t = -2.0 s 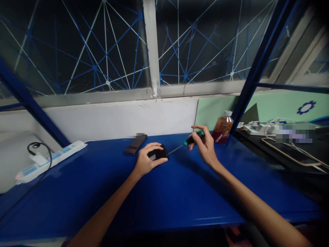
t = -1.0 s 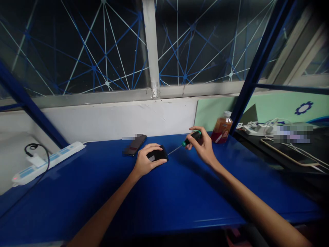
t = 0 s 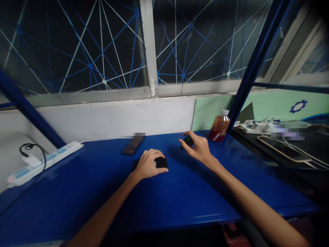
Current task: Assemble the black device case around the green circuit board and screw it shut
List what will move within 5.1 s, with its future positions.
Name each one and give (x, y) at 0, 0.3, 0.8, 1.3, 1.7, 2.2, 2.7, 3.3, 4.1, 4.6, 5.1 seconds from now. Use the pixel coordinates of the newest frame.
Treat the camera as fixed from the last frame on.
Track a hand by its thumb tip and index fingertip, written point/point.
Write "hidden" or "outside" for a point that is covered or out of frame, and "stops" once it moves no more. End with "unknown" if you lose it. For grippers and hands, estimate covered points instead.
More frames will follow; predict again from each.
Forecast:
black rectangular device case: (153, 163) (153, 164) (153, 164) (155, 163) (155, 161) (153, 170) (159, 169) (155, 167) stops
green and black screwdriver: (183, 145) (187, 142) (187, 142) (188, 142) (188, 142) (188, 143) (188, 142) (190, 142) (182, 148) stops
left hand: (168, 171)/(166, 160) (165, 170)/(168, 156) (162, 171)/(166, 159) (163, 168)/(165, 159) (165, 164)/(161, 152) (145, 159)/(161, 157) (146, 169)/(165, 158) (150, 178)/(152, 159) (167, 162)/(168, 161) (166, 159)/(168, 160) (167, 159)/(165, 161)
right hand: (181, 141)/(183, 137) (185, 138)/(186, 136) (185, 139)/(185, 136) (186, 139)/(186, 136) (187, 139)/(186, 136) (186, 140)/(186, 138) (187, 139)/(186, 137) (189, 138)/(189, 136) (183, 138)/(185, 136) stops

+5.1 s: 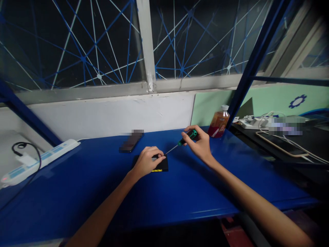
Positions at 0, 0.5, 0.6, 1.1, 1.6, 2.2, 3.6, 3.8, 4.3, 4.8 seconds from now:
black rectangular device case: (152, 163) (152, 163) (153, 163) (154, 163) (154, 160) (154, 155) stops
green and black screwdriver: (181, 143) (180, 144) (180, 144) (181, 144) (186, 139) (184, 137) (183, 135) stops
left hand: (166, 156)/(164, 158) (166, 157)/(163, 158) (166, 156)/(163, 158) (169, 165)/(168, 149) (167, 168)/(168, 149) (165, 161)/(164, 145) (163, 161)/(162, 146) stops
right hand: (183, 134)/(185, 132) (182, 136)/(184, 134) (182, 136)/(184, 134) (182, 136)/(185, 134) (190, 129)/(192, 128) (188, 129)/(190, 128) (187, 129)/(189, 124) (189, 127)/(188, 126) (189, 131)/(190, 127) (190, 132)/(192, 123)

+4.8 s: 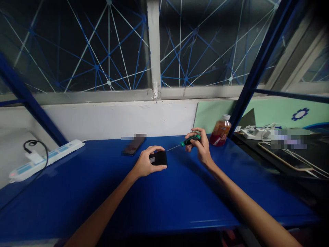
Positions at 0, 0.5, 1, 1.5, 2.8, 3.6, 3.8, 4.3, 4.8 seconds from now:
black rectangular device case: (154, 159) (152, 159) (153, 158) (150, 167) (150, 163) stops
green and black screwdriver: (184, 144) (181, 145) (181, 144) (181, 152) (182, 155) stops
left hand: (166, 167)/(164, 152) (165, 166)/(163, 151) (166, 166)/(164, 151) (167, 175)/(167, 161) (165, 170)/(168, 153) (167, 176)/(166, 155) (168, 175)/(165, 155) (170, 174)/(164, 155) (167, 171)/(162, 154)
right hand: (192, 140)/(194, 131) (187, 140)/(190, 132) (189, 138)/(189, 133) (183, 145)/(186, 149) (183, 152)/(188, 155) (186, 158)/(187, 156) (185, 152)/(188, 156) stops

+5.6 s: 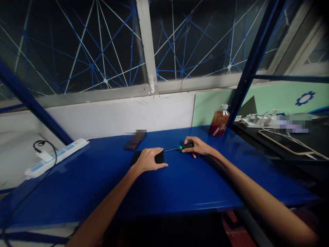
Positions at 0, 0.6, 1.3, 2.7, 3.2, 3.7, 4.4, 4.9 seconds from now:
green and black screwdriver: (180, 148) (181, 149) (192, 141) (183, 146) stops
left hand: (167, 166)/(164, 149) (167, 165)/(164, 150) (171, 164)/(167, 148) (166, 152)/(165, 153) stops
right hand: (183, 151)/(185, 147) (183, 152)/(187, 152) (195, 136)/(197, 142) (183, 140)/(191, 149) stops

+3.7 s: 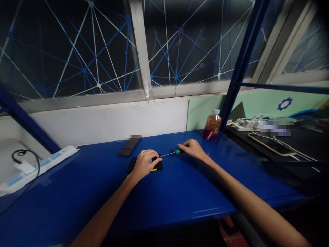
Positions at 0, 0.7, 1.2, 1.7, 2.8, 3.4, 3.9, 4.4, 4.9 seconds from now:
black rectangular device case: (147, 164) (146, 164) (146, 164) (146, 164) (147, 161) (147, 156) (148, 156) (146, 155) (145, 154)
left hand: (162, 159)/(159, 160) (161, 158)/(159, 160) (161, 158)/(159, 160) (161, 158)/(161, 159) (163, 166)/(162, 152) (160, 159)/(158, 148) (160, 160)/(159, 148) (160, 158)/(158, 147) (158, 158)/(157, 146)
right hand: (178, 145)/(185, 153) (177, 145)/(186, 153) (177, 145)/(185, 154) (177, 144)/(184, 152) (179, 141)/(186, 150) (179, 141)/(184, 150) (179, 141)/(184, 150) (182, 147)/(183, 144) (181, 144)/(183, 141)

